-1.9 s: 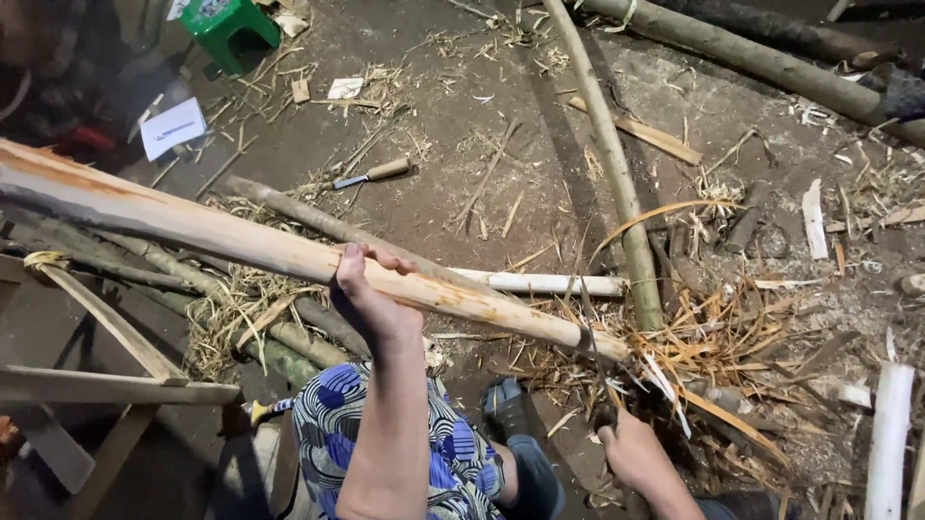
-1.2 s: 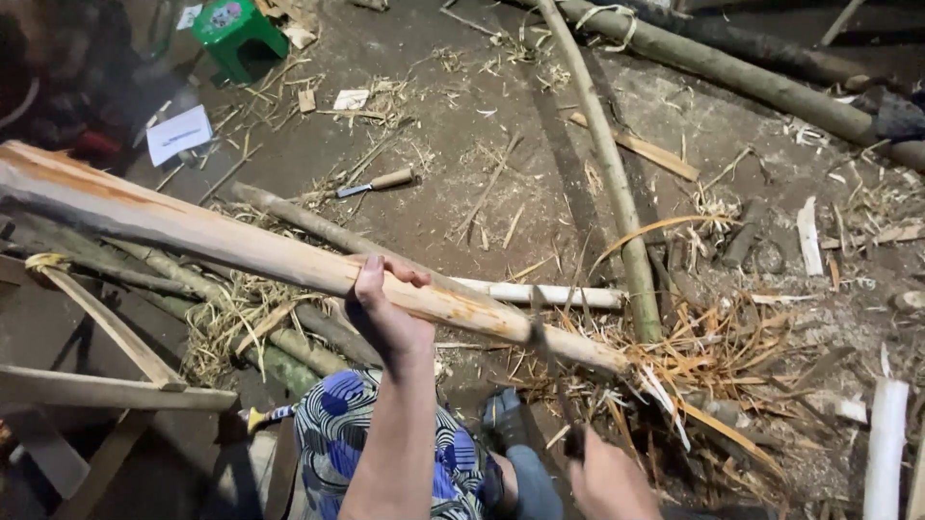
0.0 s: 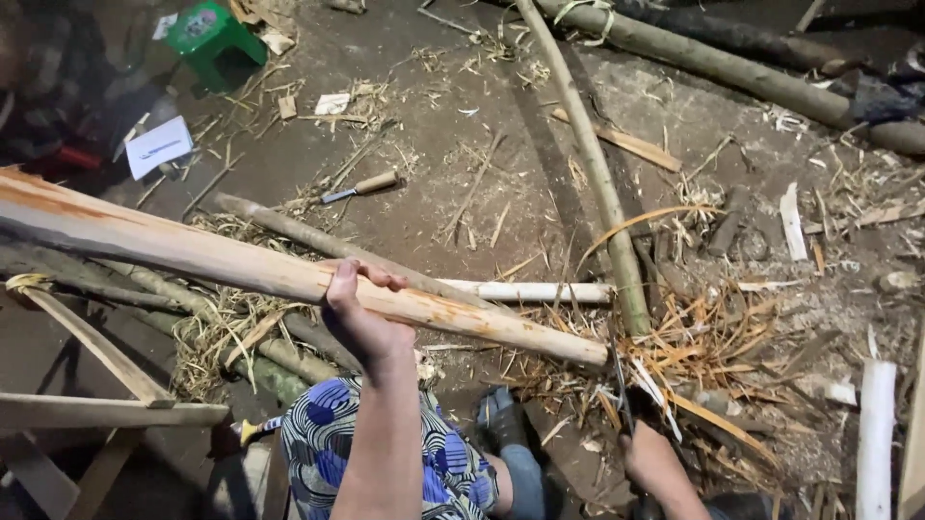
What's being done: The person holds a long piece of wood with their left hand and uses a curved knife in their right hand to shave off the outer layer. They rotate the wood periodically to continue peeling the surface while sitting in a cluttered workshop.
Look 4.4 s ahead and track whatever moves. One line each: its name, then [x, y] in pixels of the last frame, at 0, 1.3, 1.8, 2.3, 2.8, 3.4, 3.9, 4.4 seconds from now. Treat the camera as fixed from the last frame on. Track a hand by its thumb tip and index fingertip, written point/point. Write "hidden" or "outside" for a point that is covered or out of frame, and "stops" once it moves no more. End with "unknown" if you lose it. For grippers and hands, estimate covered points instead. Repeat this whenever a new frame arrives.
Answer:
long peeled wooden pole: [311, 282] [316, 278] [320, 277] [312, 278] [320, 285] [315, 280] [314, 273] [330, 194]
curved knife: [622, 387] [624, 390] [591, 363] [619, 387] [618, 391] [558, 375] [587, 370] [617, 387]
left hand: [347, 269]/[360, 272] [352, 274]/[357, 270] [357, 277]/[362, 273] [354, 272]/[361, 269] [352, 263]/[365, 271] [331, 256]/[350, 273] [340, 253]/[342, 260] [543, 302]/[529, 289]
right hand: [614, 435]/[612, 424] [619, 441]/[615, 424] [604, 445]/[597, 423] [606, 431]/[612, 437] [602, 429]/[607, 433] [583, 442]/[580, 437] [593, 431]/[595, 443] [610, 432]/[607, 430]

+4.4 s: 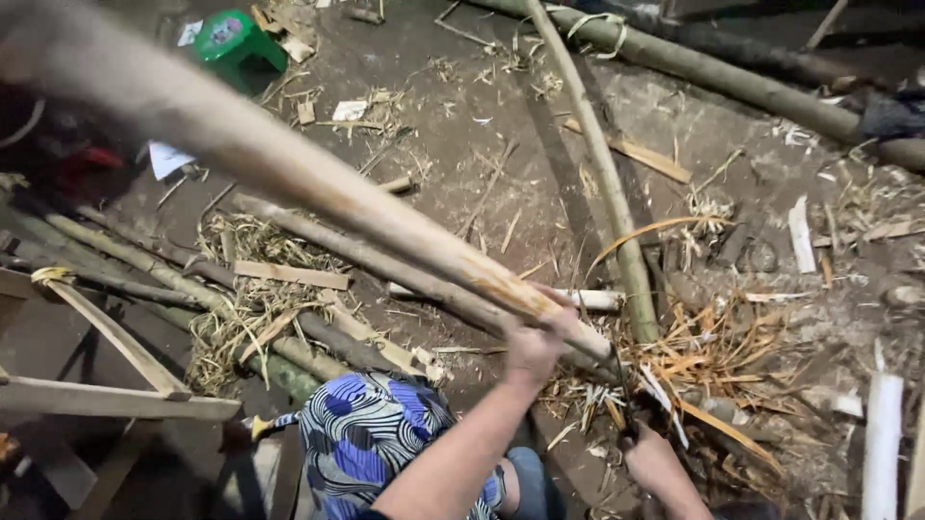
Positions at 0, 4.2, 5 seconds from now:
long peeled wooden pole: [354, 199] [594, 337] [704, 352]
curved knife: [624, 393] [635, 385] [774, 404]
left hand: [555, 305]/[541, 293] [416, 288]/[421, 292] [667, 281]/[657, 268]
right hand: [618, 438]/[614, 436] [645, 444]/[649, 455] [750, 482]/[747, 491]

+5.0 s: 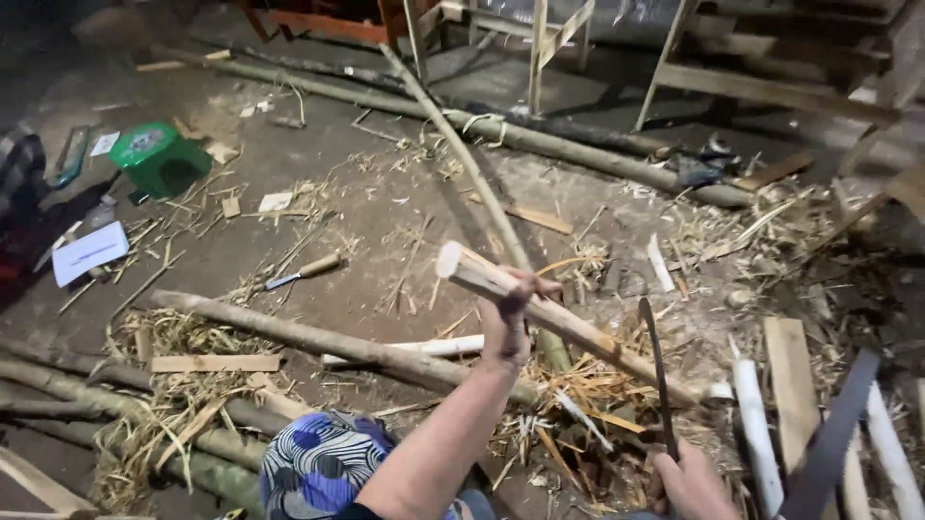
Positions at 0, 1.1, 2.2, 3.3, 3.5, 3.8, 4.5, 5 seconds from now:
long peeled wooden pole: [571, 325] [348, 313] [342, 321] [345, 315] [346, 320] [345, 324] [349, 319] [351, 316]
curved knife: [661, 383] [544, 364] [516, 376] [490, 381] [480, 383] [456, 388] [499, 377] [509, 367]
left hand: [535, 276]/[533, 272] [303, 290]/[308, 293] [312, 324]/[310, 312] [304, 336]/[315, 305] [286, 340]/[313, 309] [260, 352]/[307, 308] [248, 356]/[305, 303] [260, 341]/[316, 301]
right hand: [656, 453]/[656, 462] [556, 428]/[554, 413] [523, 428]/[530, 430] [512, 406]/[509, 439] [533, 469]/[506, 421] [500, 478]/[505, 444] [518, 450]/[517, 427] [533, 443]/[533, 422]

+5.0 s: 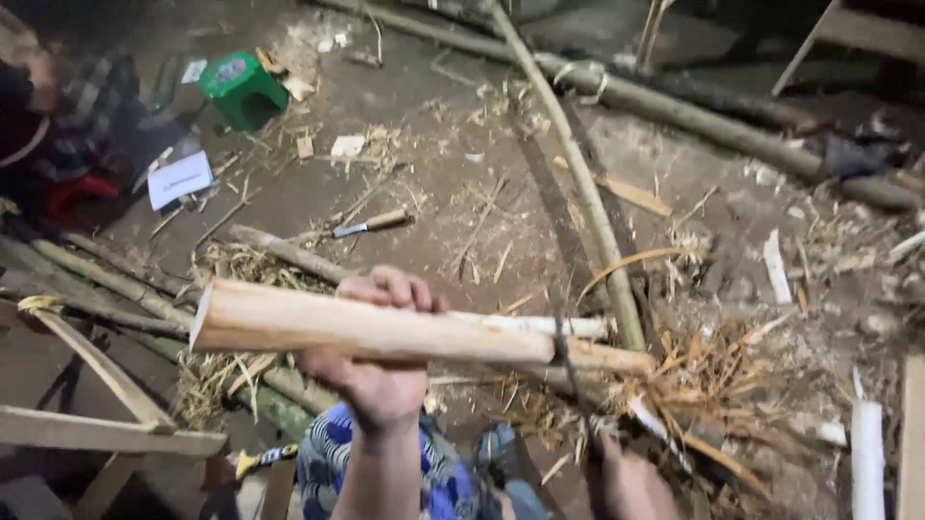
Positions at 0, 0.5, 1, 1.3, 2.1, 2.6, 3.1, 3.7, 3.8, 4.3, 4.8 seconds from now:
long peeled wooden pole: [426, 337] [421, 338] [417, 331] [421, 334] [418, 330] [418, 339] [425, 336] [438, 327] [439, 331] [434, 335] [459, 330]
curved knife: [572, 376] [536, 390] [552, 395] [563, 390] [624, 399] [622, 392] [619, 402] [562, 408] [526, 398] [569, 409] [571, 418]
left hand: [314, 362]/[384, 307] [307, 365]/[379, 307] [307, 361]/[378, 303] [305, 353]/[376, 299] [284, 356]/[378, 305] [281, 368]/[372, 309] [296, 351]/[377, 310] [314, 354]/[391, 288] [308, 356]/[391, 294] [355, 340]/[375, 299] [388, 332]/[413, 314]
right hand: [591, 468]/[592, 442] [576, 488]/[579, 451] [593, 474]/[583, 450] [579, 474]/[588, 449] [615, 446]/[610, 451] [609, 440]/[612, 464] [607, 432]/[613, 459] [589, 486]/[590, 467] [588, 507]/[580, 463] stops

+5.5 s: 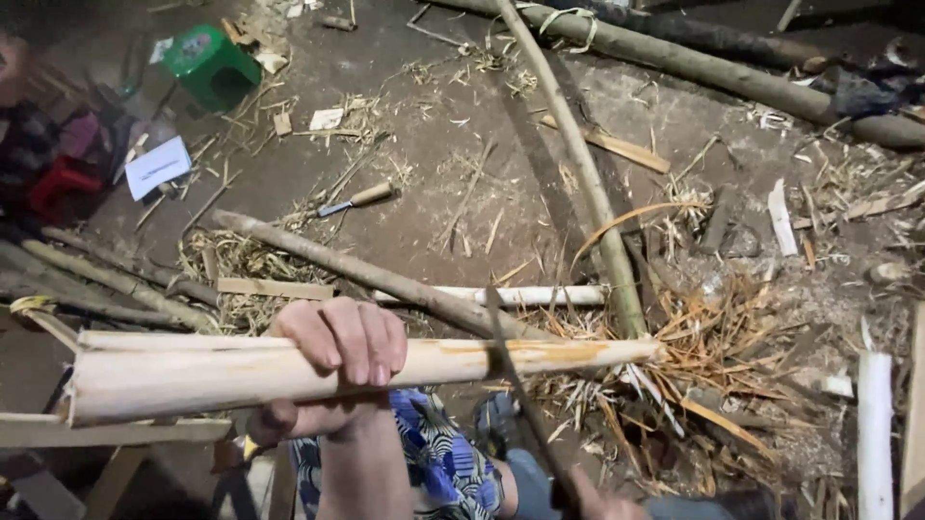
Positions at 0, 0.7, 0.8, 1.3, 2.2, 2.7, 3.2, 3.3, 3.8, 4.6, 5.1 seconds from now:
long peeled wooden pole: [373, 364] [368, 378] [364, 382] [364, 380] [377, 344] [381, 341] [371, 353] [369, 356] [373, 353] [380, 334] [391, 330]
curved knife: [520, 390] [548, 392] [539, 393] [556, 363] [535, 364] [563, 360] [553, 378] [573, 360] [603, 364] [563, 381] [558, 378]
left hand: [287, 412]/[333, 366] [285, 426]/[335, 378] [288, 437]/[337, 386] [283, 433]/[330, 382] [325, 350]/[327, 319] [321, 338]/[319, 313] [254, 416]/[313, 325] [251, 421]/[310, 330] [252, 414]/[312, 329] [261, 379]/[332, 316] [270, 342]/[328, 297]
right hand: [576, 485]/[569, 452] [575, 495]/[575, 426] [568, 482]/[579, 399] [582, 415]/[600, 365] [565, 444]/[543, 415] [583, 432]/[564, 411] [571, 450]/[546, 427] [584, 435]/[564, 417] [610, 424]/[600, 419] [580, 450]/[561, 427] [583, 437]/[566, 420]

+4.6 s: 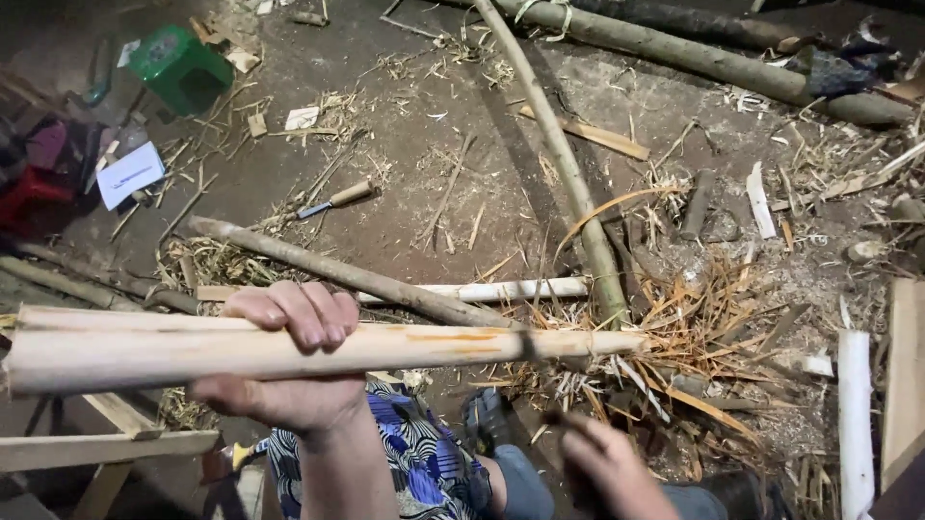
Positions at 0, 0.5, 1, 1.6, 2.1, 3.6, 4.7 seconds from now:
long peeled wooden pole: [332, 348] [343, 343] [323, 407] [317, 429] [329, 407] [333, 341] [256, 309]
curved knife: [542, 378] [538, 375] [524, 386] [507, 400] [501, 386] [630, 387] [535, 369]
left hand: [200, 403]/[281, 331] [208, 364]/[278, 312] [183, 464]/[272, 368] [198, 490]/[289, 387] [183, 492]/[291, 383] [448, 369]/[484, 311] [356, 323]/[371, 304]

